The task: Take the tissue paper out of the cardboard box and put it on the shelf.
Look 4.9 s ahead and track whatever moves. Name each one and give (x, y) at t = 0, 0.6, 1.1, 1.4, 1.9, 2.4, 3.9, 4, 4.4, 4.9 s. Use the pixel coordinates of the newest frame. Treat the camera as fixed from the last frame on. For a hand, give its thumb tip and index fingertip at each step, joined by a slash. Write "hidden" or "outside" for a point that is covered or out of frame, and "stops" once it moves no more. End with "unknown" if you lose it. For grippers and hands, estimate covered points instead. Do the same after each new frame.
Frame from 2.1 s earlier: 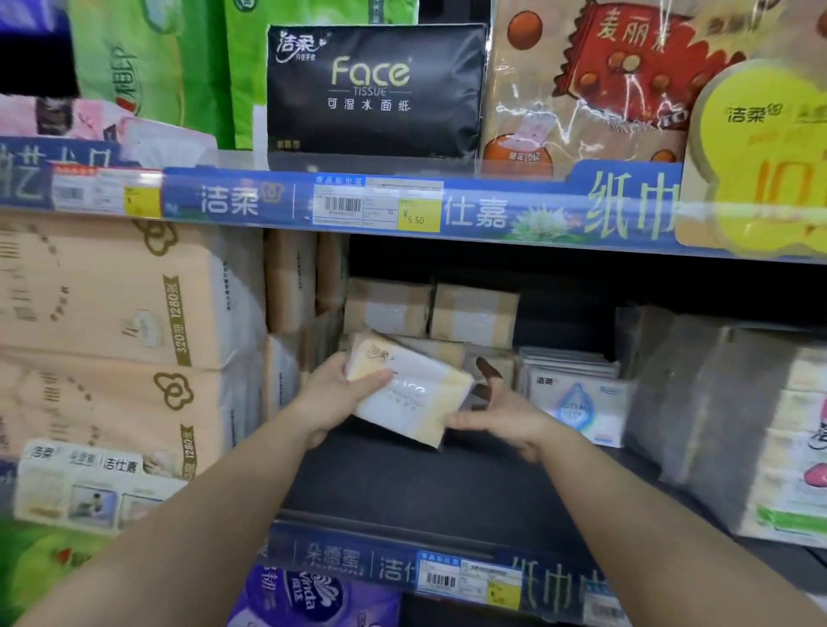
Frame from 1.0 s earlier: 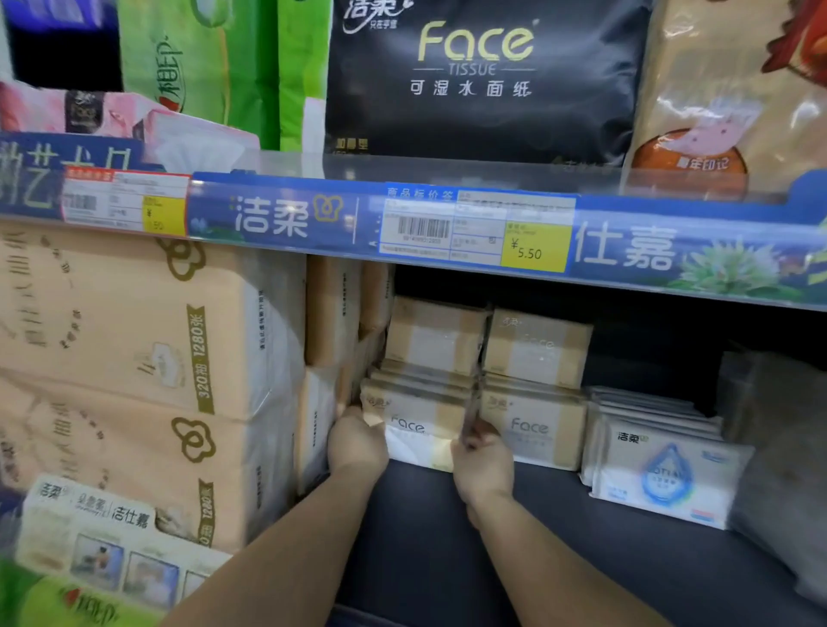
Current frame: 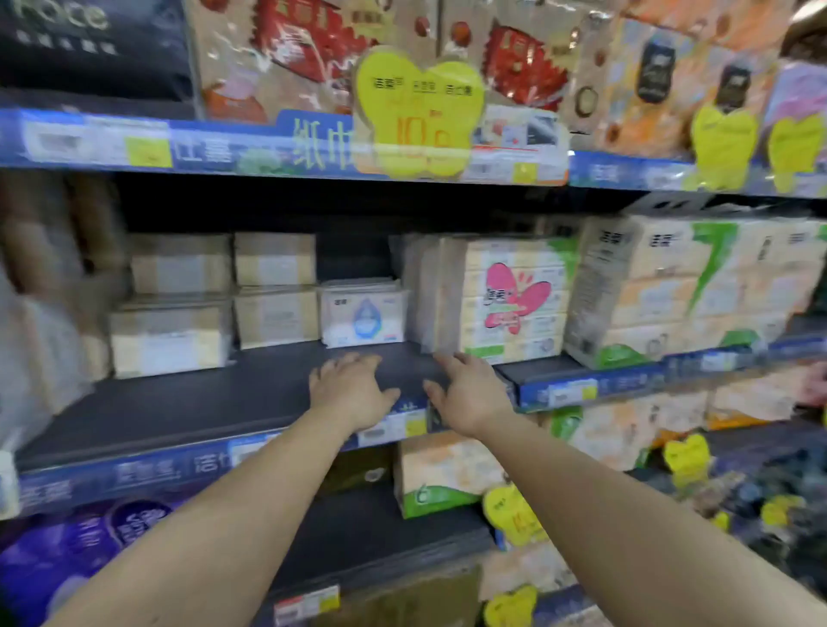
left hand: (403, 385)/(379, 352) outside outside outside outside outside unknown
right hand: (426, 378)/(437, 350) outside outside outside outside outside outside outside outside outside

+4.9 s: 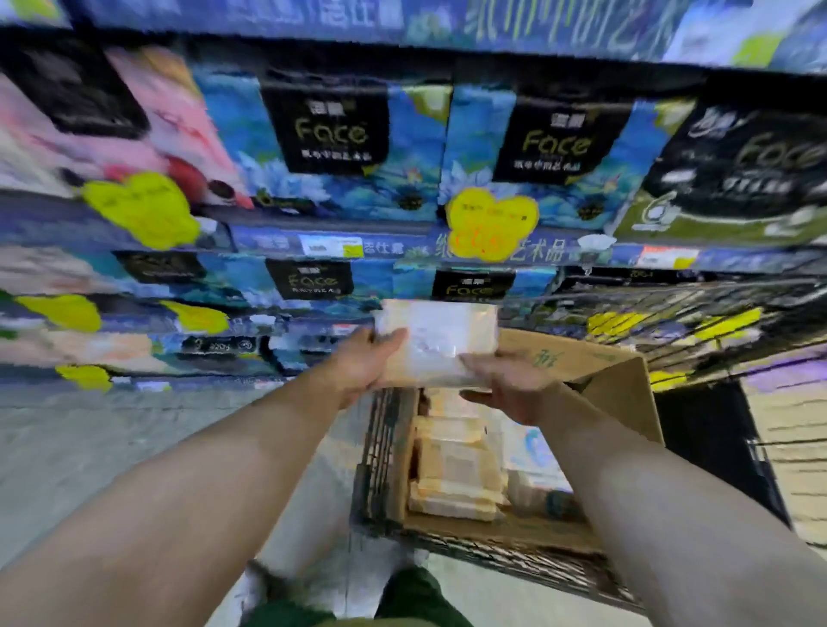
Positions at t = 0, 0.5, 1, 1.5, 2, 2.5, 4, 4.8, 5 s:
beige and white Face tissue packs: (437, 343) outside outside hidden hidden hidden outside outside outside
left hand: (408, 325)/(392, 343) outside outside unknown
right hand: (460, 368)/(455, 345) outside outside unknown

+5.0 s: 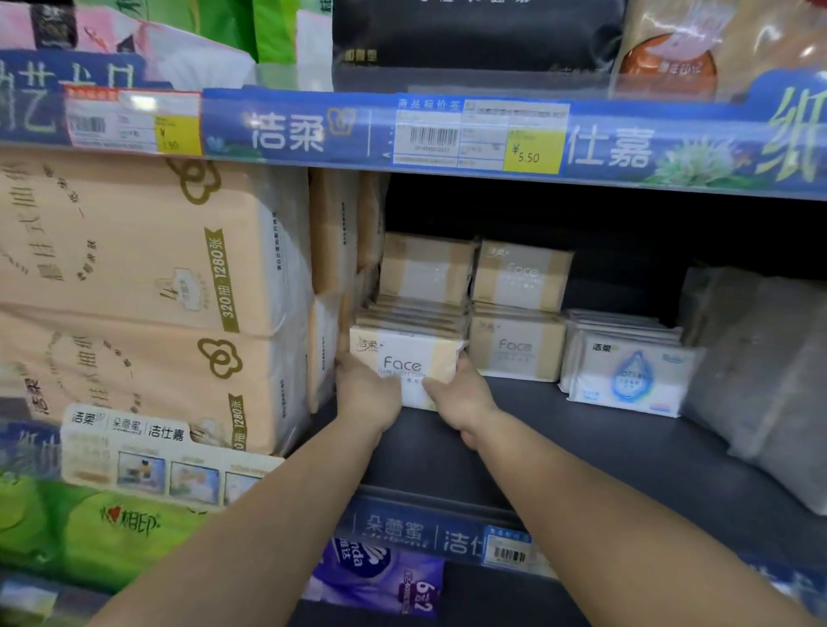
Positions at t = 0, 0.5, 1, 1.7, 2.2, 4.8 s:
left hand: (391, 381)/(361, 356) (613, 474)/(559, 414) unknown
right hand: (425, 380)/(438, 357) (633, 461)/(658, 421) unknown

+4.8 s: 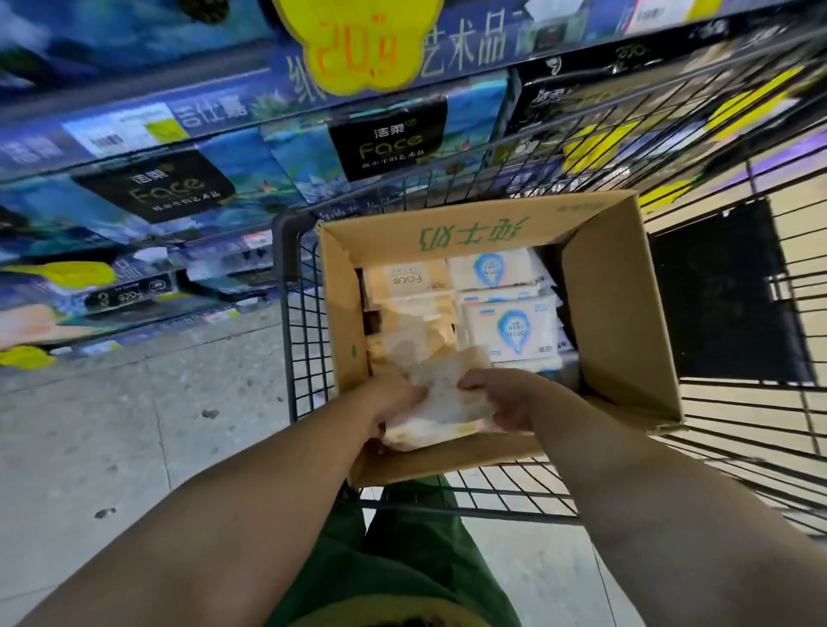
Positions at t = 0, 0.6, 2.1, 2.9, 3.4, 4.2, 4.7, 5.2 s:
beige and white Face tissue packs: (437, 398) (326, 348) hidden hidden hidden hidden hidden hidden
left hand: (429, 383)/(409, 390) (327, 335)/(314, 304) unknown
right hand: (446, 392)/(457, 394) (392, 324)/(383, 308) unknown

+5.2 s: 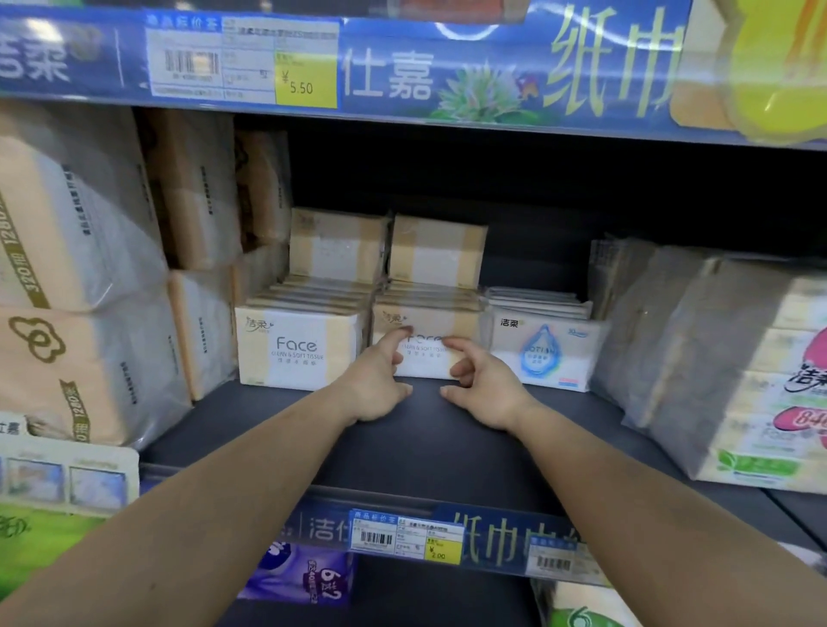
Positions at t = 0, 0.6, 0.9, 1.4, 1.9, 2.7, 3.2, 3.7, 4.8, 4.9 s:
left hand: (411, 387)/(409, 327) (659, 451)/(619, 402) outside unknown
right hand: (439, 389)/(440, 339) (682, 470)/(671, 428) outside unknown

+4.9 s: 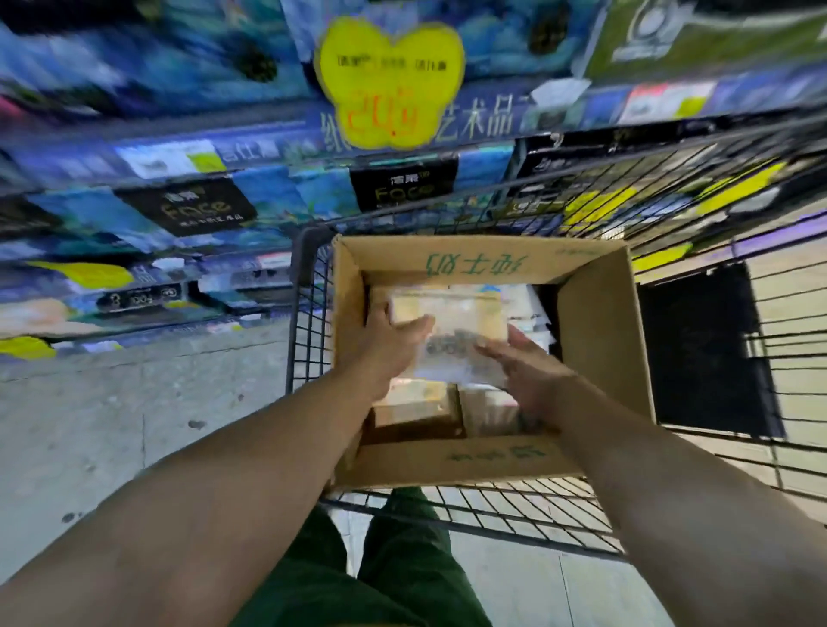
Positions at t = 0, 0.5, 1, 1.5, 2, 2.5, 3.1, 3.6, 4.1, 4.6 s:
beige and white Face tissue packs: (447, 336) (102, 276) outside hidden hidden hidden hidden hidden hidden hidden
left hand: (443, 305)/(405, 304) (46, 324)/(56, 295) outside unknown
right hand: (472, 343)/(479, 334) (127, 290)/(112, 269) outside unknown

